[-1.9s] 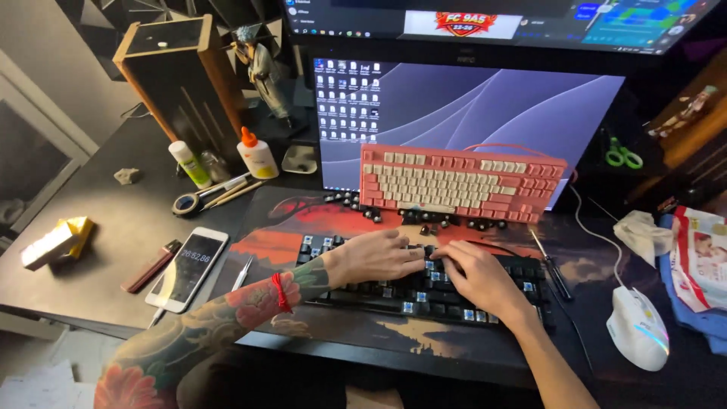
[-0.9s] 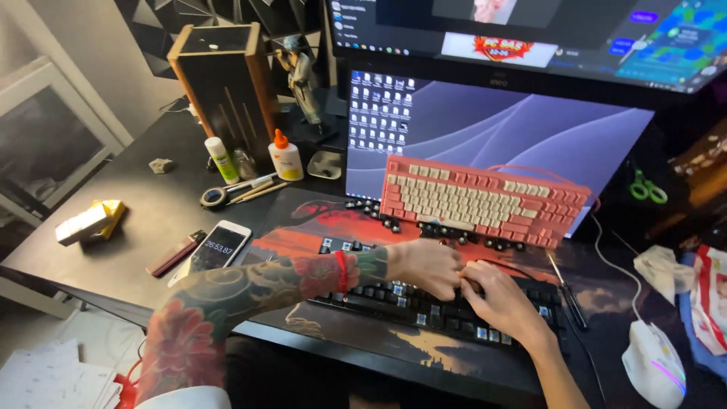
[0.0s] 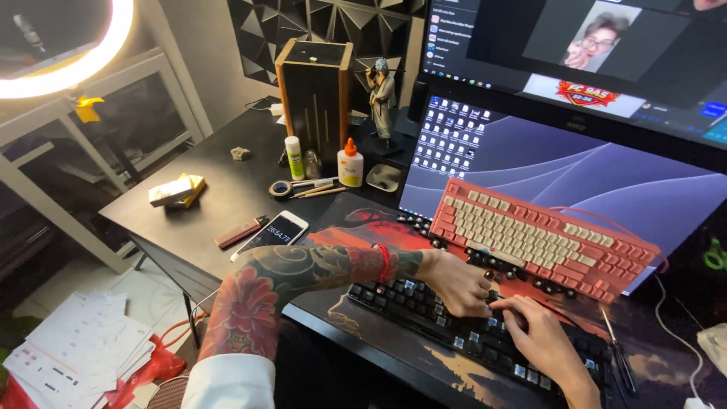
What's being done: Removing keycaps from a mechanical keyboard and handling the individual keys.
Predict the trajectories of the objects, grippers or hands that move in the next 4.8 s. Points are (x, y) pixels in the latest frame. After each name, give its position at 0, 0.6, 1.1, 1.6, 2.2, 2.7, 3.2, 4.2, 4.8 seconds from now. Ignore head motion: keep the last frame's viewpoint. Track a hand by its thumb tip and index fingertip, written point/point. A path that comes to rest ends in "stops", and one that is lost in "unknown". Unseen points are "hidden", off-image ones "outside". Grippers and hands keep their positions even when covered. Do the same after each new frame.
left hand: (483, 311)/(479, 305) (478, 310)/(476, 305) (464, 284)/(470, 286) (461, 295)/(460, 290) (460, 295)/(464, 292) (460, 296)/(460, 298) (456, 297)/(456, 299) (446, 287)/(472, 254) (447, 291)/(456, 280)

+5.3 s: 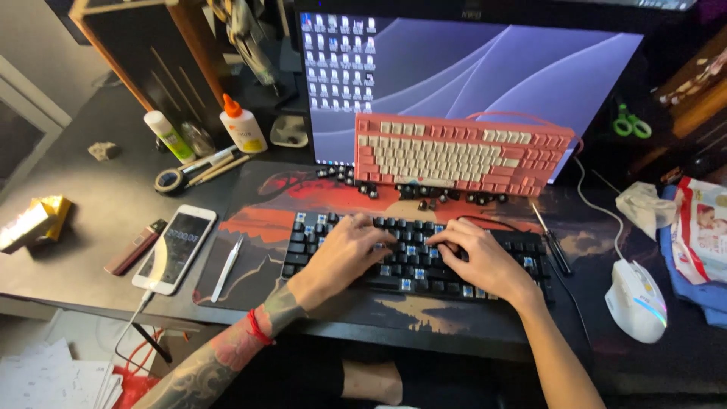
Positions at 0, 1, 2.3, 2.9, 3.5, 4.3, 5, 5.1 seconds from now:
left hand: (387, 250)/(392, 241) (386, 250)/(393, 246) (394, 245)/(398, 244) (392, 243)/(395, 238) (383, 241)/(393, 247) (402, 264)/(419, 246) (407, 268)/(425, 250) (406, 268)/(426, 250)
right hand: (442, 250)/(432, 251) (499, 225)/(501, 222) (515, 241)/(507, 234) (446, 250)/(443, 247) (436, 255)/(438, 246) (432, 258)/(432, 245) (432, 253)/(438, 250) (431, 252)/(437, 249)

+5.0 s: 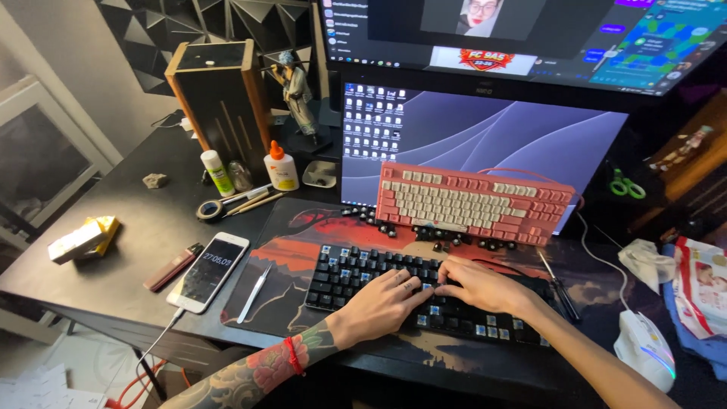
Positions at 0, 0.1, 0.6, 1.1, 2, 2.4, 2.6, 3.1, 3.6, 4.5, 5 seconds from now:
right hand: (438, 290)/(444, 288) (437, 289)/(444, 287) (435, 295)/(440, 284) (433, 296)/(441, 285) (437, 301)/(442, 281) (433, 294)/(440, 285) (435, 294)/(441, 286) (434, 294)/(446, 288) (441, 276)/(436, 274) (430, 296)/(429, 289) (430, 298)/(428, 290)

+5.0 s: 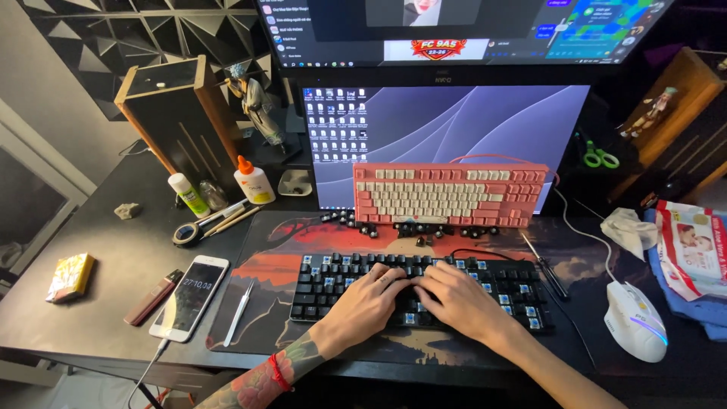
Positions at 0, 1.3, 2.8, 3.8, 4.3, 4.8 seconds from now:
black keycap: (418, 276) (454, 256) (462, 245) (431, 273) (431, 283) (425, 278)
left hand: (393, 293)/(409, 278) (389, 299)/(413, 279) (375, 284)/(400, 268) (407, 284)/(417, 278) (408, 296)/(425, 278) (412, 295)/(437, 277)
right hand: (418, 294)/(416, 286) (448, 263)/(446, 246) (460, 252)/(456, 237) (442, 278)/(430, 275) (441, 288)/(433, 283) (443, 289)/(434, 285)

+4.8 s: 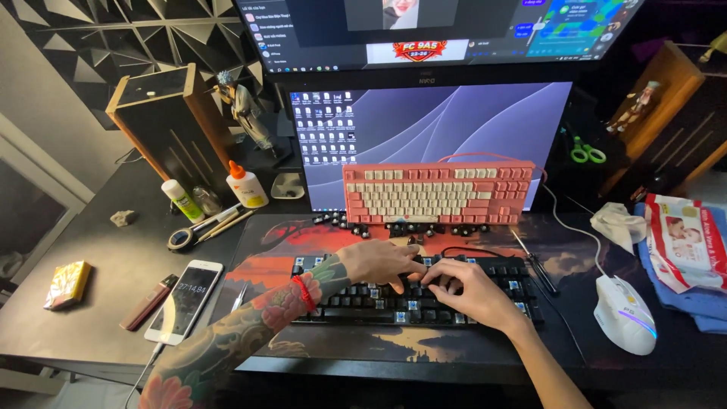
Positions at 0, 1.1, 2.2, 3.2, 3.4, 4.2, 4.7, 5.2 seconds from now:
left hand: (404, 293)/(428, 275) (380, 271)/(394, 260) (382, 283)/(385, 270) (383, 284)/(386, 273) (383, 284)/(386, 273) (388, 285)/(389, 269) (390, 277)/(386, 257) (386, 275)/(384, 260)
right hand: (433, 286)/(425, 283) (442, 266)/(437, 255) (411, 284)/(407, 281) (410, 283)/(406, 280) (409, 282)/(405, 280) (406, 285)/(409, 289) (397, 281)/(394, 255) (395, 279)/(390, 266)

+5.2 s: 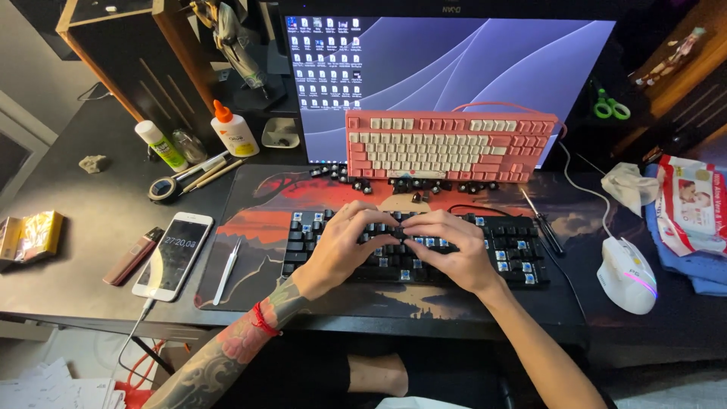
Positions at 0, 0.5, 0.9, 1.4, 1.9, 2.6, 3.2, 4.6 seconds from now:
black keycap: (417, 198) (417, 198) (417, 198) (417, 198) (414, 198) (417, 178) (442, 176) (446, 193)
left hand: (393, 235)/(393, 220) (376, 214)/(373, 221) (335, 203)/(350, 199) (302, 192)/(320, 186) (289, 209)/(301, 197) (322, 202)/(317, 202) (323, 204)/(317, 207) (322, 206)/(316, 210)
right hand: (404, 240)/(401, 227) (428, 243)/(424, 239) (425, 245)/(423, 244) (421, 243)/(430, 252) (418, 205)/(413, 201) (426, 180)/(419, 171) (461, 172)/(439, 162) (446, 205)/(441, 183)

